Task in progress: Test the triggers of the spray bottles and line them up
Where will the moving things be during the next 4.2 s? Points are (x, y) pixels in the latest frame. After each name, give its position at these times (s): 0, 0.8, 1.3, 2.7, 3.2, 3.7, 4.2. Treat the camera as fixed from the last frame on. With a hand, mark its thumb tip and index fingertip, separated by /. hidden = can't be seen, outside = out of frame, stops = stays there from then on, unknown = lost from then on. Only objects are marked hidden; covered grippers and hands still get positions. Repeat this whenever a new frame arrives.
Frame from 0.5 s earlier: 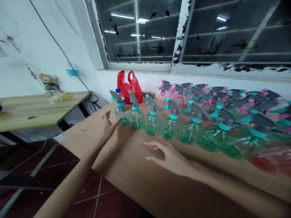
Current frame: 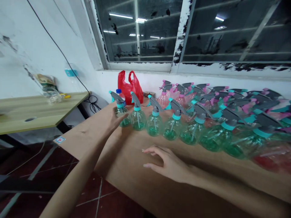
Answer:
green spray bottle with grey and teal trigger: (122, 113) (195, 167) outside outside outside outside outside
left hand: (123, 109)/(122, 106) (208, 189)/(191, 160) outside/(273, 172) (252, 196)/(248, 169) stops
right hand: (147, 167)/(144, 154) (218, 195)/(208, 150) outside outside/(287, 149) outside/(290, 149) outside/(288, 149) outside/(287, 157)

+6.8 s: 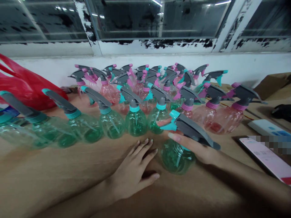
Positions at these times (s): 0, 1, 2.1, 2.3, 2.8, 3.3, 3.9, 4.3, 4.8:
right hand: (170, 137)/(161, 124) (171, 136)/(160, 125) (172, 138)/(169, 136) (171, 139)/(163, 128) (171, 140)/(160, 123) (171, 140)/(162, 122) (171, 140)/(162, 125) (171, 140)/(164, 128) (172, 136)/(176, 143)

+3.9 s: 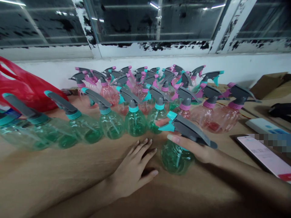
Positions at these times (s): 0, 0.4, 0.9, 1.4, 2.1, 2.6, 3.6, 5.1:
right hand: (169, 138)/(160, 124) (168, 138)/(162, 127) (170, 134)/(174, 141) (168, 139)/(163, 126) (168, 139)/(163, 127) (169, 140)/(164, 127) (170, 139)/(166, 137) (169, 141)/(162, 131)

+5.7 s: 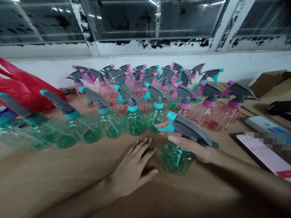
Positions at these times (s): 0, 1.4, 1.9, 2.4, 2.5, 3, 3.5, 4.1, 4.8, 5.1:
green spray bottle with grey and teal trigger: (179, 150) (178, 152) (116, 170) outside outside outside outside outside stops
green spray bottle with grey and teal trigger: (15, 131) (15, 131) (15, 131) (15, 131) (15, 131) (13, 143) (19, 144) outside (131, 168) (164, 159)
right hand: (168, 140)/(164, 128) (167, 141)/(159, 129) (78, 175)/(86, 150) outside outside outside outside outside outside/(115, 144) (150, 164)/(145, 140)

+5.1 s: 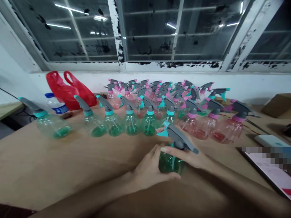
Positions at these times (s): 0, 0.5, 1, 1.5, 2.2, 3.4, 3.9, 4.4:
green spray bottle with grey and teal trigger: (172, 155) (174, 153) (179, 145) (181, 147) (179, 145) stops
left hand: (179, 180)/(171, 146) (179, 177)/(170, 140) (164, 169)/(163, 145) (164, 168)/(163, 146) stops
right hand: (163, 148)/(160, 132) (166, 139)/(164, 131) (171, 130)/(169, 125) (172, 131)/(172, 133) (173, 131)/(168, 124) (172, 132)/(166, 121) stops

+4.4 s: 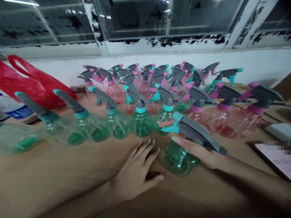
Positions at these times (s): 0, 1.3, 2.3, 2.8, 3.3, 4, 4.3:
right hand: (173, 140)/(163, 126) (173, 143)/(165, 129) (173, 145)/(164, 125) (172, 144)/(165, 127) (173, 145)/(164, 128) (174, 142)/(169, 136) (173, 142)/(165, 125)

